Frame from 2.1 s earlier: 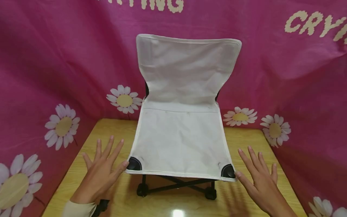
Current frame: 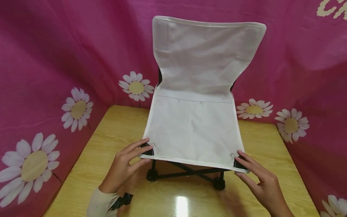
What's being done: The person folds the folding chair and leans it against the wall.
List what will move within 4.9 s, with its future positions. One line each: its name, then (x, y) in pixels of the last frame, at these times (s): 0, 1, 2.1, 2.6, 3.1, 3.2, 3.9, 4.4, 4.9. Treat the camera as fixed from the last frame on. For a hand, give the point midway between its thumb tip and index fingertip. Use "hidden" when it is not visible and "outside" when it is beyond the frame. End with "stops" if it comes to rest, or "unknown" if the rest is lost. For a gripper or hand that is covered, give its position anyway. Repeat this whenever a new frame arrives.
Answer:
left hand: (154, 152) (154, 151) (156, 148) (157, 150) (159, 148) (159, 148) (161, 147) (163, 146) (164, 145)

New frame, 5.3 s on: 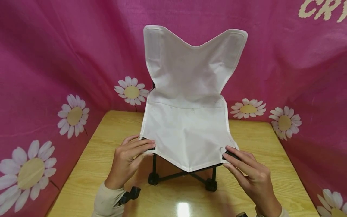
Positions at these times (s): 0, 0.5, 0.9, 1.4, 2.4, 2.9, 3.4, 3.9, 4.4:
white folding chair: (188, 116) (187, 117) (187, 119) (187, 119) (186, 120) (187, 121) stops
left hand: (157, 147) (158, 146) (158, 144) (159, 144) (159, 143) (161, 143) (162, 142) (164, 144) (165, 143)
right hand: (226, 158) (224, 157) (223, 157) (221, 156) (217, 154) (216, 153) stops

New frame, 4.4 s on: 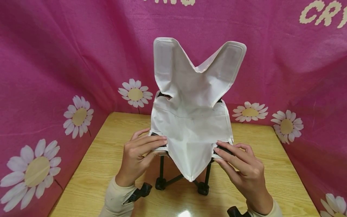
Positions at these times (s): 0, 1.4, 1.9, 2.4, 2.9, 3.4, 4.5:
left hand: (168, 144) (171, 141) (171, 141) (174, 140) (175, 139) (179, 141) (184, 140)
right hand: (217, 153) (214, 152) (213, 151) (212, 150) (210, 150) (208, 150) (207, 148)

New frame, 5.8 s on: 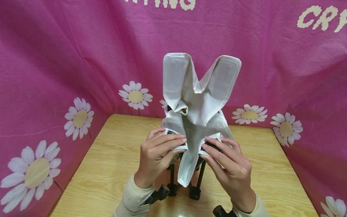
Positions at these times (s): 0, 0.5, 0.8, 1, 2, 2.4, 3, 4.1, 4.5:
left hand: (186, 141) (188, 142) (190, 142) (190, 142) (193, 142) (194, 141) (196, 139) (183, 143) (176, 151)
right hand: (204, 149) (203, 149) (202, 150) (201, 150) (202, 149) (202, 146) (202, 144) (211, 145) (216, 157)

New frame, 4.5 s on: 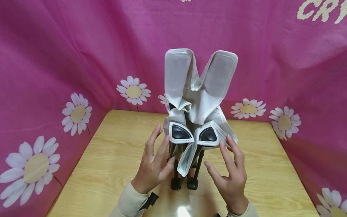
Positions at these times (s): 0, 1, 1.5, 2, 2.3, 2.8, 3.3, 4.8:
left hand: (174, 146) (174, 160) (176, 169) (177, 176) (177, 178) stops
right hand: (214, 151) (200, 165) (199, 171) (199, 177) (198, 180) stops

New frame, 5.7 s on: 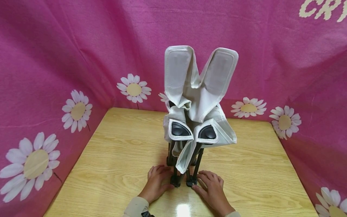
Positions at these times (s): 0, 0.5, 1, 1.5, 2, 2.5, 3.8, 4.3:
white folding chair: (194, 120) (195, 116) (195, 113) (196, 110) (195, 109) (195, 107) (195, 103) (194, 102)
left hand: (176, 177) (176, 173) (177, 170) (177, 167) (177, 165) (178, 163) (178, 158) (178, 156)
right hand: (195, 178) (195, 175) (195, 172) (195, 169) (196, 167) (196, 165) (196, 159) (195, 158)

